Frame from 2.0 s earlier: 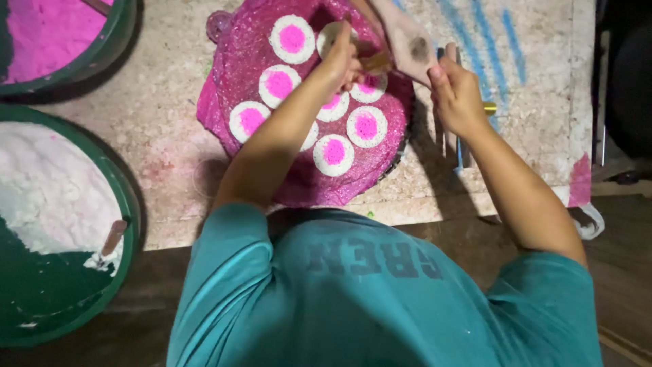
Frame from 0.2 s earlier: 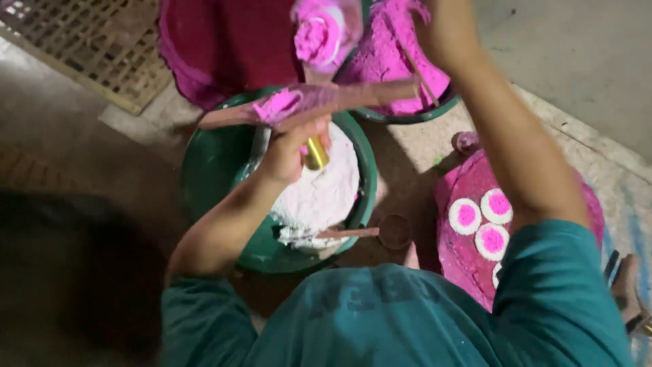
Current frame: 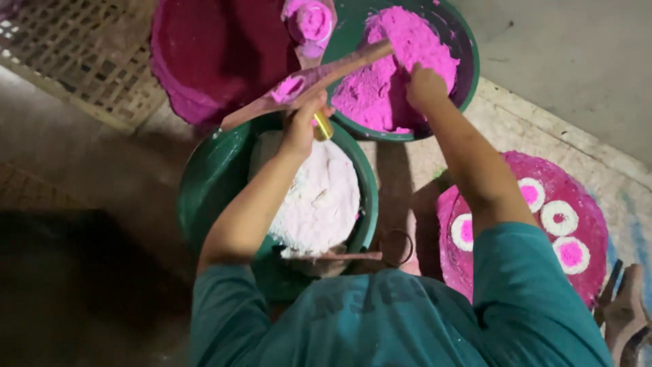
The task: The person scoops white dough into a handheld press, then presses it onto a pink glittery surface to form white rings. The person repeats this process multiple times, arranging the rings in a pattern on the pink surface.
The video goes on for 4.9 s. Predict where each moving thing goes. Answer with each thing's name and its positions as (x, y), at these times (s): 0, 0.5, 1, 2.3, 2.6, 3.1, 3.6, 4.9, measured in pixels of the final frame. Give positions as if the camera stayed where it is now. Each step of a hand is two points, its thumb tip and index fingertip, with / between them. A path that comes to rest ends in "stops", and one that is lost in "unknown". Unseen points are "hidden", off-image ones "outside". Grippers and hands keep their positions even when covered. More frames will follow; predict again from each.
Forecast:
wooden press with brass nozzle, pink-stained: (304, 87) (302, 53) (303, 55) (337, 115) (317, 79) (334, 64) (324, 60) (589, 225)
wooden spatula with pink dough: (403, 69) (392, 68) (380, 107) (359, 125) (345, 52) (374, 82) hidden (429, 80)
left hand: (319, 96)/(323, 94) (319, 62)/(323, 62) (318, 60)/(316, 57) (346, 124)/(345, 103) (336, 80)/(327, 57) (345, 65)/(342, 33) (329, 78)/(336, 87) (550, 127)/(600, 153)
right hand: (407, 79)/(415, 69) (402, 79)/(401, 75) (379, 119)/(367, 100) (385, 131)/(383, 123) (399, 110)/(386, 67) (390, 116)/(389, 90) (430, 38)/(427, 12) (629, 262)/(555, 271)

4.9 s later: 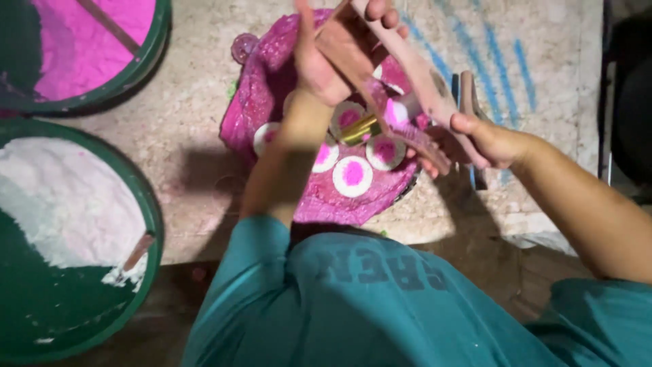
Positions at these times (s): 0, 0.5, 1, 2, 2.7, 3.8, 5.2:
wooden press with brass nozzle, pink-stained: (405, 102) (399, 51) (405, 38) (415, 7) (397, 31) (453, 22) (453, 22)
round dark pink mesh mat with nine pink-centered rings: (331, 122) (331, 122) (331, 122) (331, 122) (305, 123) (304, 114) (574, 40)
right hand: (458, 117)/(414, 149) (433, 68)/(434, 98) (444, 61)/(432, 95) (419, 39)/(448, 24) (375, 45)/(377, 43) (380, 62)/(385, 57) outside

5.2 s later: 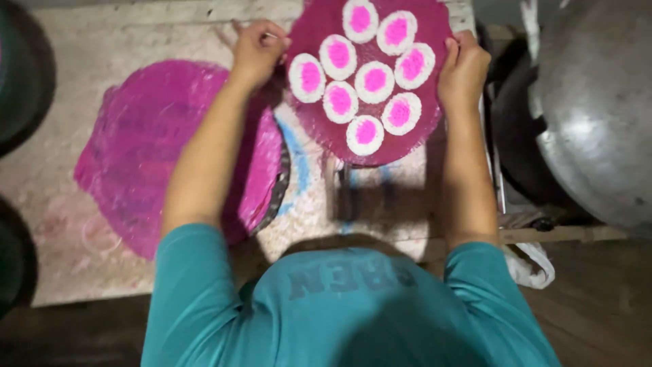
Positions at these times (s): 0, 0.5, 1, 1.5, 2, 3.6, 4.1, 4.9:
wooden press with brass nozzle, white-stained: (338, 186) (338, 186) (338, 186) (338, 186) (340, 127) (101, 158) (86, 149) (183, 112)
round dark pink mesh mat with nine pink-centered rings: (367, 76) (432, 72) (403, 34) (105, 106) stops
thin pale plastic guide ring: (100, 234) (100, 234) (102, 231) (103, 226) (105, 222) (73, 182) stops
left hand: (288, 44)/(284, 40) (357, 35)/(356, 35) (292, 102)/(288, 88) (82, 222)/(60, 213) (85, 232)/(71, 235) unknown
right hand: (450, 37)/(450, 38) (498, 72)/(498, 73) (394, 118)/(392, 111) (310, 177)/(331, 145) (342, 167)/(360, 148) (110, 153)/(165, 166) (97, 146)/(131, 148) (191, 125)/(220, 149)

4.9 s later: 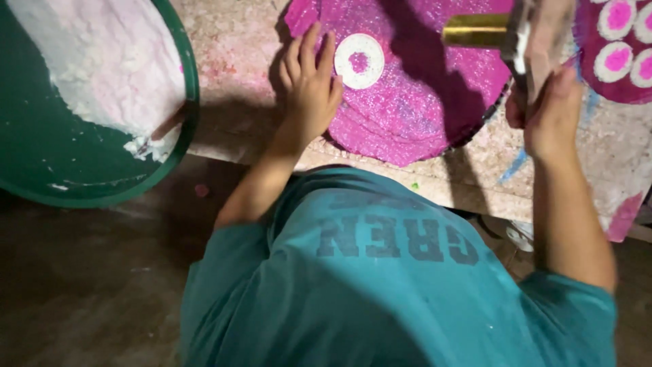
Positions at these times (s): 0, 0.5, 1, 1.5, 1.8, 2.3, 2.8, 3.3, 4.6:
wooden press with brass nozzle, white-stained: (532, 39) (531, 63) (546, 86) (543, 69) (384, 194) (259, 216) outside outside outside
wooden spatula with white dough: (169, 123) (169, 123) (169, 123) (169, 123) (169, 123) (169, 123) (169, 123) outside (25, 72)
thin pale plastic guide ring: (359, 61) (359, 57) (360, 55) (350, 9) outside stops
left hand: (339, 75)/(331, 33) (361, 87)/(334, 9) (364, 87)/(337, 9) unknown
right hand: (571, 73)/(521, 97) (555, 108)/(504, 118) (565, 132)/(513, 137) (535, 136)/(515, 131) (468, 202)/(504, 159) (378, 236)/(379, 201) (39, 66)/outside outside outside

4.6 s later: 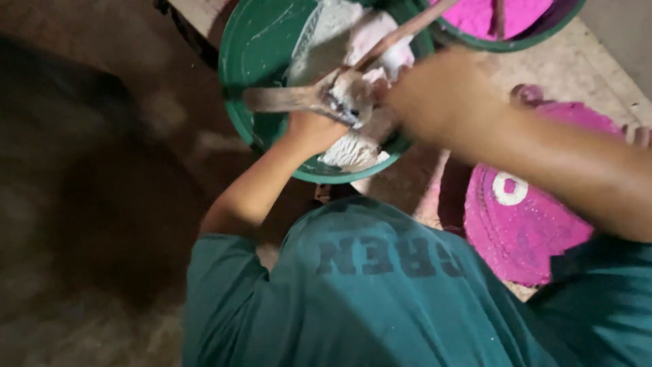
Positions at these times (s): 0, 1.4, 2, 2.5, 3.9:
wooden press with brass nozzle, white-stained: (341, 97) (329, 58) (348, 28) (309, 41) (615, 280)
wooden spatula with white dough: (379, 90) (394, 32) (387, 57) (400, 92) (428, 97)
round glittery pink mesh mat: (550, 194) (550, 194) (550, 194) (550, 194) (562, 203)
left hand: (359, 110)/(358, 75) (349, 44)/(328, 6) (350, 20)/outside (333, 69)/(336, 57) (515, 143)/(527, 113)
right hand: (410, 107)/(410, 95) (441, 93)/(431, 48) (411, 96)/(407, 65) (426, 110)/(428, 80) (558, 314)/(556, 283)

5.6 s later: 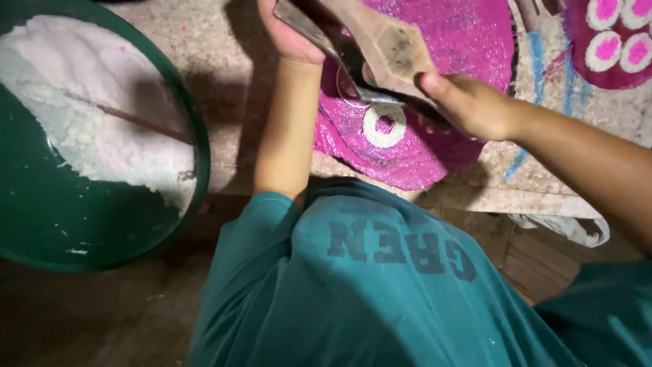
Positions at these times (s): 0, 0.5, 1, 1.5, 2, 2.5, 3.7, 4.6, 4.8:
wooden press with brass nozzle, white-stained: (385, 56) (392, 49) (380, 62) (525, 76) (535, 96) (537, 104) (533, 121) (522, 104) (517, 108)
round glittery pink mesh mat: (416, 87) (416, 87) (416, 87) (416, 87) (416, 87) (416, 87) (401, 78) (408, 71) (408, 71)
thin pale plastic guide ring: (357, 86) (357, 86) (357, 86) (354, 77) (357, 47) (350, 19) (350, 19) outside outside
right hand: (432, 78)/(422, 120) (427, 70)/(432, 90) (422, 85)/(426, 116) (574, 126)/(504, 115) (575, 143)/(505, 136) (575, 155)/(511, 128) (558, 170)/(496, 142) (546, 159)/(489, 128) (544, 157)/(488, 127)

